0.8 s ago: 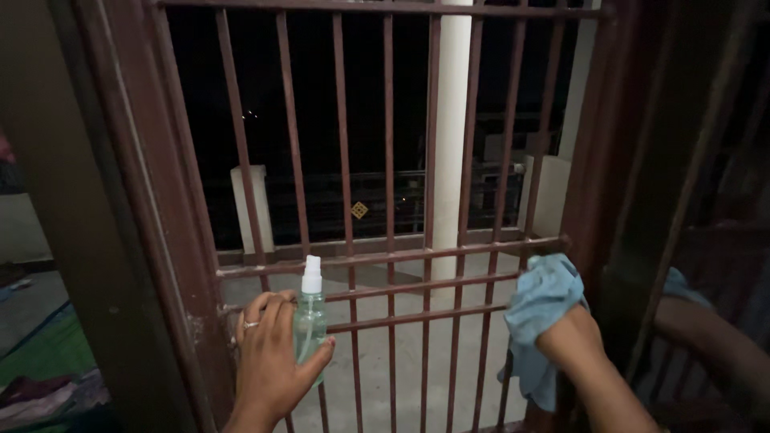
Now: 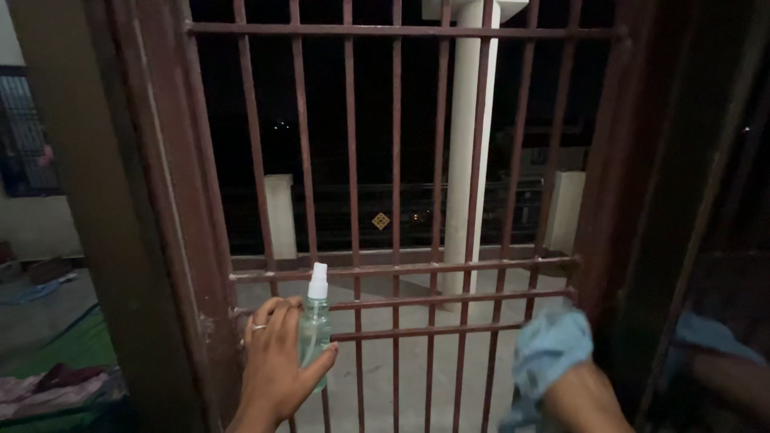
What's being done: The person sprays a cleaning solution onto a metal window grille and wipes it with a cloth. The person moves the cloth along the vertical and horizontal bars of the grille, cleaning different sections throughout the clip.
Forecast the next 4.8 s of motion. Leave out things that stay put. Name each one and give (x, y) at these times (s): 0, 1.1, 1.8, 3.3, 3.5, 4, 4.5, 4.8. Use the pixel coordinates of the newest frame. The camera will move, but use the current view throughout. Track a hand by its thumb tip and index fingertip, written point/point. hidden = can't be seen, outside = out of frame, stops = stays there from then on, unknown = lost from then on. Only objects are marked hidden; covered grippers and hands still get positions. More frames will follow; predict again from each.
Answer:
light blue cloth: (550, 355) (563, 306) (583, 259) (569, 352) (559, 325) (562, 327) (567, 380) (557, 316)
right hand: (526, 325)/(523, 309) (538, 323)/(605, 290) (562, 257)/(630, 232) (549, 348)/(605, 330) (543, 323)/(597, 284) (551, 323)/(606, 293) (559, 355)/(592, 334) (535, 318)/(559, 283)

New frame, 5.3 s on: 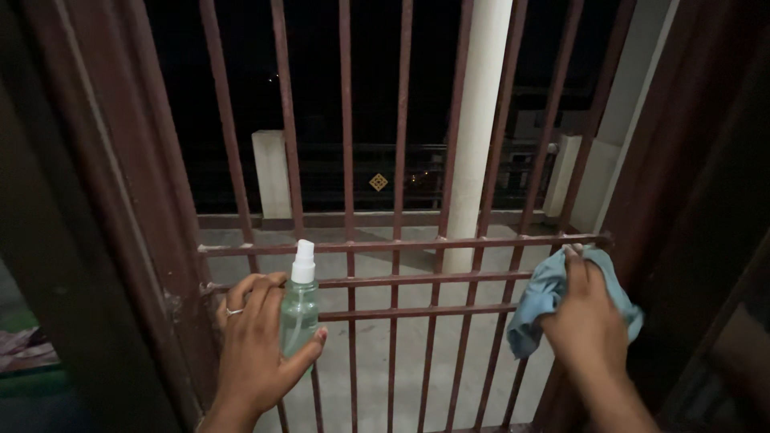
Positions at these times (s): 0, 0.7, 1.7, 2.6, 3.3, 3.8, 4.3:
light blue cloth: (570, 298) (572, 301) (524, 304) (481, 321) (476, 334) (476, 355) (443, 329)
left hand: (321, 333)/(291, 291) (319, 334)/(290, 287) (317, 338)/(287, 287) (317, 341)/(286, 290) stops
right hand: (547, 313)/(574, 253) (573, 325)/(588, 264) (505, 304)/(526, 267) (483, 305)/(486, 276) (469, 317)/(485, 273) (497, 340)/(492, 279) (449, 312)/(448, 264)

